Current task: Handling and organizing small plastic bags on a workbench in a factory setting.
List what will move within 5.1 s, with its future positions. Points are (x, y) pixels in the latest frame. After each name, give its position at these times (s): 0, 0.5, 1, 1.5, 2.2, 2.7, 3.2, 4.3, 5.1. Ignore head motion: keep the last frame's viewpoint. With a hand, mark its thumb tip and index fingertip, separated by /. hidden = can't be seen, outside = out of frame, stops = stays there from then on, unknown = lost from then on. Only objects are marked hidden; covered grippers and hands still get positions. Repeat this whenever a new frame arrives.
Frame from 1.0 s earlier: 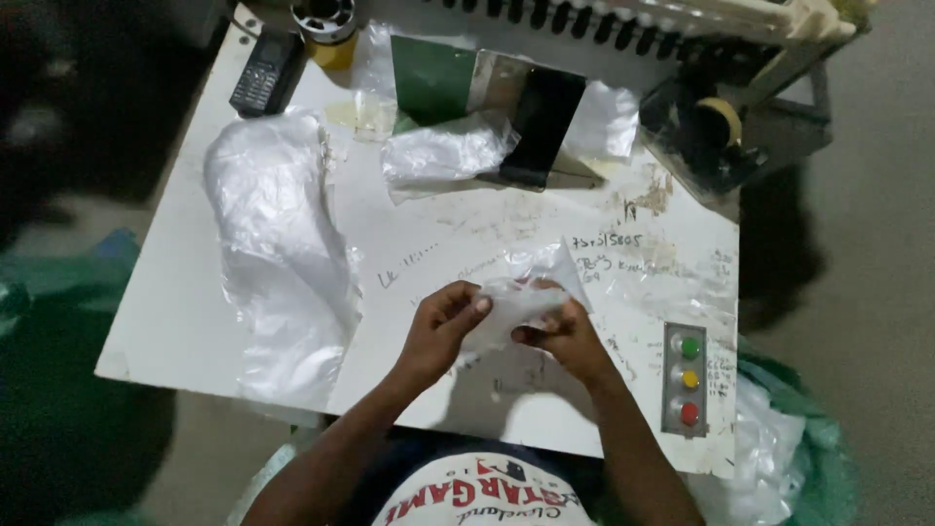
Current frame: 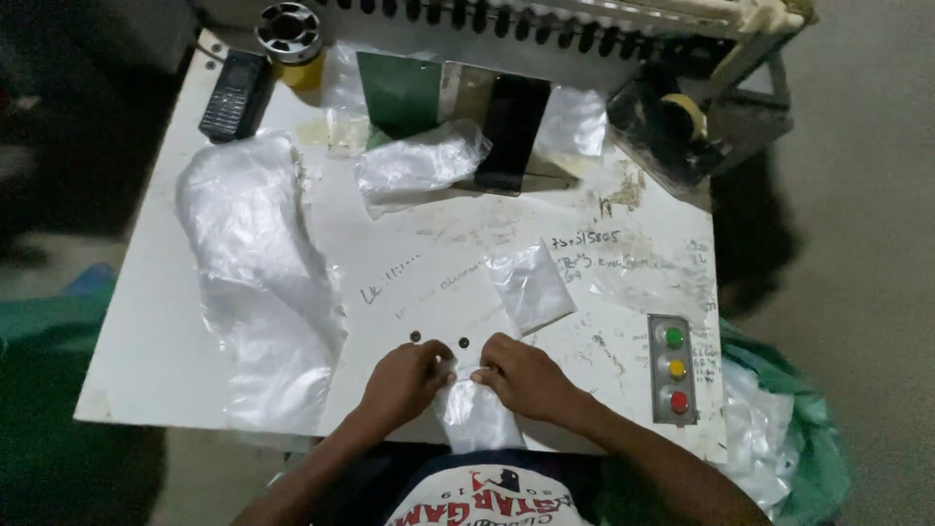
small clear plastic bag packet: (475, 406) (430, 309) (426, 285) (440, 300) (501, 303) (765, 421) hidden hidden hidden
folded square plastic bag packet: (529, 288) (529, 288) (529, 288) (529, 288) (518, 331) (771, 415) hidden hidden hidden
thin stack of translucent plastic bags: (342, 80) (342, 80) (342, 80) (342, 80) (342, 80) (342, 80) (342, 80) (309, 33) (497, 358)
thin stack of translucent plastic bags: (574, 121) (574, 121) (574, 121) (574, 121) (574, 121) (574, 121) (574, 121) (556, 87) (612, 204)
left hand: (452, 375)/(448, 364) (429, 332)/(425, 337) (440, 318)/(440, 310) (470, 327)/(469, 325) (472, 314)/(454, 290) (472, 327)/(464, 299) (421, 316)/(396, 292) (327, 63)/(306, 50) (475, 318)/(472, 336)
right hand: (475, 377)/(488, 376) (702, 158)/(693, 153) (731, 158)/(731, 172) (473, 301)/(486, 321) (506, 320)/(534, 283) (786, 441)/(800, 441) (579, 260)/(587, 242) (573, 120)/(594, 105) (511, 323)/(529, 312)

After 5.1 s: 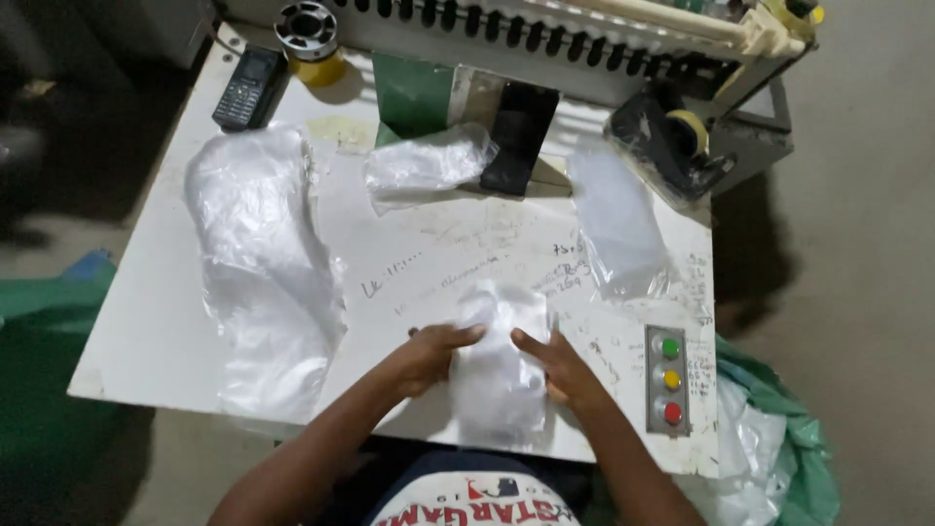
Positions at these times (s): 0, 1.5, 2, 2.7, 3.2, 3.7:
thin stack of translucent plastic bags: (500, 362) (482, 337) (499, 345) (540, 355) (613, 344) (546, 335)
single clear plastic bag: hidden hidden (283, 358) (541, 308) (520, 300) (507, 354)
left hand: (482, 321)/(477, 339) (453, 336)/(445, 326) (284, 356)/(279, 358) (459, 303)/(484, 327) (483, 307)/(476, 296) (496, 328)/(489, 318)
right hand: (516, 328)/(533, 319) (478, 348)/(481, 315) (499, 359)/(492, 329) (553, 375)/(536, 341) (618, 352)/(627, 335) (556, 333)/(555, 315)

